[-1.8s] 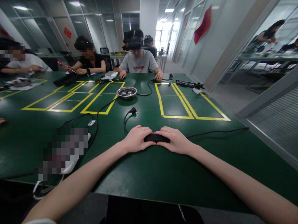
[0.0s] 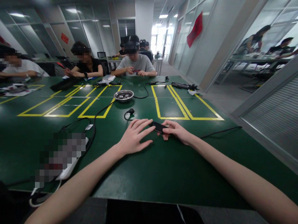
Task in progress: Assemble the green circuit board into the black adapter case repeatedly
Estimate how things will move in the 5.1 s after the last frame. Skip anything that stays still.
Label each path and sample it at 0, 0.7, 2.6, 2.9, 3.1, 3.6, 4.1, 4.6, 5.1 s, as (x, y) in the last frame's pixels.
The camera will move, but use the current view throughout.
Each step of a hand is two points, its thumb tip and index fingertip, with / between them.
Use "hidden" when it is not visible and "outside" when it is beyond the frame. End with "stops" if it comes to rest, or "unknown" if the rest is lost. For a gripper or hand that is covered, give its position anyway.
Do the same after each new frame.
green circuit board with attached power cord: hidden hidden hidden (202, 115) (180, 121) (155, 141) (157, 135) (151, 138) (151, 135)
black adapter case top cover: (159, 127) (198, 112) hidden (195, 114) (174, 119) (150, 136) (149, 130) stops
black adapter case bottom half: (158, 130) (197, 115) hidden (193, 117) (172, 124) (153, 151) (150, 148) stops
left hand: (151, 141)/(154, 129) (148, 143)/(152, 139) (148, 142)/(152, 140) (148, 142)/(152, 140) (148, 142)/(152, 138) (152, 151)/(155, 135) (145, 147)/(153, 132) (147, 144)/(151, 138) (143, 135)/(144, 133)
right hand: (162, 131)/(163, 129) (196, 115)/(200, 113) unknown

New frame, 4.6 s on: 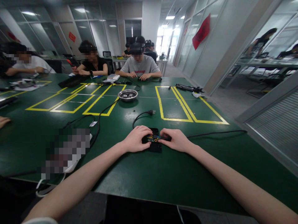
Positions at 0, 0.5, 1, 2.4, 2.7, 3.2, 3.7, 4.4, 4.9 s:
green circuit board with attached power cord: (154, 138) (153, 135) (152, 144) (153, 137) (153, 137) (153, 137) (153, 137) hidden hidden
black adapter case bottom half: (154, 148) (154, 148) (154, 148) (153, 140) stops
left hand: (149, 144)/(154, 138) (146, 135)/(147, 133) (145, 144)/(144, 145) (144, 136)/(146, 137) (144, 131)/(144, 131) (145, 131)/(146, 131) (145, 131)/(146, 126) (145, 134)/(147, 134) (152, 137)/(150, 135)
right hand: (158, 141)/(161, 140) (158, 137)/(161, 138) (157, 145)/(160, 145) (161, 137)/(161, 141) (159, 132)/(159, 133) (159, 133)/(159, 132) (159, 132)/(161, 132) (161, 137)/(163, 138) (156, 141)/(155, 135)

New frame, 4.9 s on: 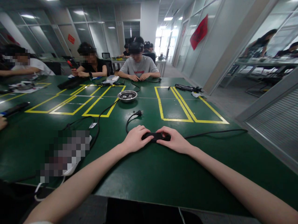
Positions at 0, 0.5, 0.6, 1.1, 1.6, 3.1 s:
black adapter case top cover: (155, 136) (155, 136) (155, 136) (153, 135) (154, 137) (159, 140)
black adapter case bottom half: (155, 139) (155, 140) (155, 140) (153, 139) (154, 141) (159, 144)
left hand: (152, 138)/(150, 136) (155, 145)/(147, 137) (154, 145)/(147, 138) (150, 142)/(149, 138) (152, 144)/(152, 138) (155, 145)/(153, 139)

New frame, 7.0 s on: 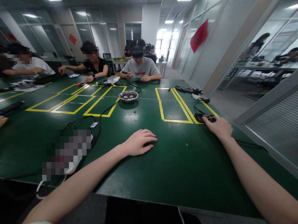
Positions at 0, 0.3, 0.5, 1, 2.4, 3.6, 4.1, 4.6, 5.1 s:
green circuit board with attached power cord: hidden (196, 118) (176, 124) (157, 145) (154, 140) (154, 144) (155, 142) (154, 139) (153, 139)
black adapter case top cover: hidden (189, 117) (171, 124) (156, 140) (153, 131) stops
black adapter case bottom half: hidden (187, 120) (169, 127) (156, 156) (154, 149) (154, 149) (155, 146) (154, 142) (153, 142)
left hand: (153, 147)/(158, 143) (153, 147)/(157, 143) (152, 144)/(158, 138) (153, 153)/(153, 145) (152, 147)/(152, 137) (147, 145)/(147, 145) (148, 143)/(148, 143) (146, 139)/(147, 140) (144, 141)/(145, 143)

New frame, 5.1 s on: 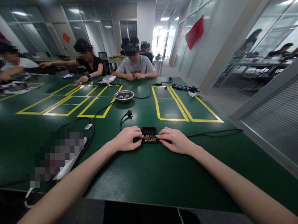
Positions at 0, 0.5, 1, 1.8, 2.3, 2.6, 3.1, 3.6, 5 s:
black adapter case top cover: (149, 131) (150, 131) (150, 130) (151, 135) (152, 136) (153, 138) (154, 139) (155, 140) (154, 142)
black adapter case bottom half: (149, 142) (150, 142) (150, 142) (150, 142) (152, 141) (153, 142) (154, 143) (155, 145) (154, 146)
left hand: (140, 141)/(141, 143) (141, 133)/(142, 133) (142, 133)/(142, 131) (143, 134)/(141, 137) (146, 139)/(145, 136) (152, 145)/(144, 141) (154, 147)/(145, 142) (149, 145)/(150, 138) (153, 148)/(148, 143)
right hand: (159, 141)/(154, 141) (158, 133)/(154, 130) (158, 132)/(157, 131) (159, 133)/(160, 137) (154, 142)/(154, 138) (155, 146)/(155, 138) (155, 145)/(153, 140) (157, 135)/(152, 133) (153, 149)/(152, 142)

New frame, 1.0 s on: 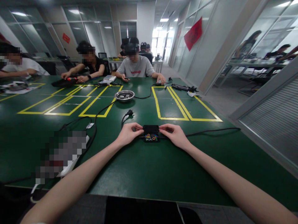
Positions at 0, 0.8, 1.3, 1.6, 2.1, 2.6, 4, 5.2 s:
black adapter case top cover: (151, 129) (152, 134) (152, 135) (153, 137) (155, 138) (156, 139) (155, 141) (169, 121)
black adapter case bottom half: (151, 141) (151, 141) (152, 140) (153, 141) (155, 142) (156, 144) (155, 144) (169, 124)
left hand: (143, 132)/(143, 130) (144, 133)/(142, 135) (147, 137)/(145, 135) (153, 144)/(144, 139) (154, 145)/(146, 141) (149, 144)/(150, 137) (154, 147)/(149, 142) (151, 141)/(160, 130)
right hand: (159, 131)/(157, 130) (160, 131)/(160, 136) (154, 140)/(155, 137) (155, 144)/(156, 137) (155, 143)/(154, 139) (157, 134)/(153, 132) (153, 147)/(153, 141) (170, 121)/(174, 122)

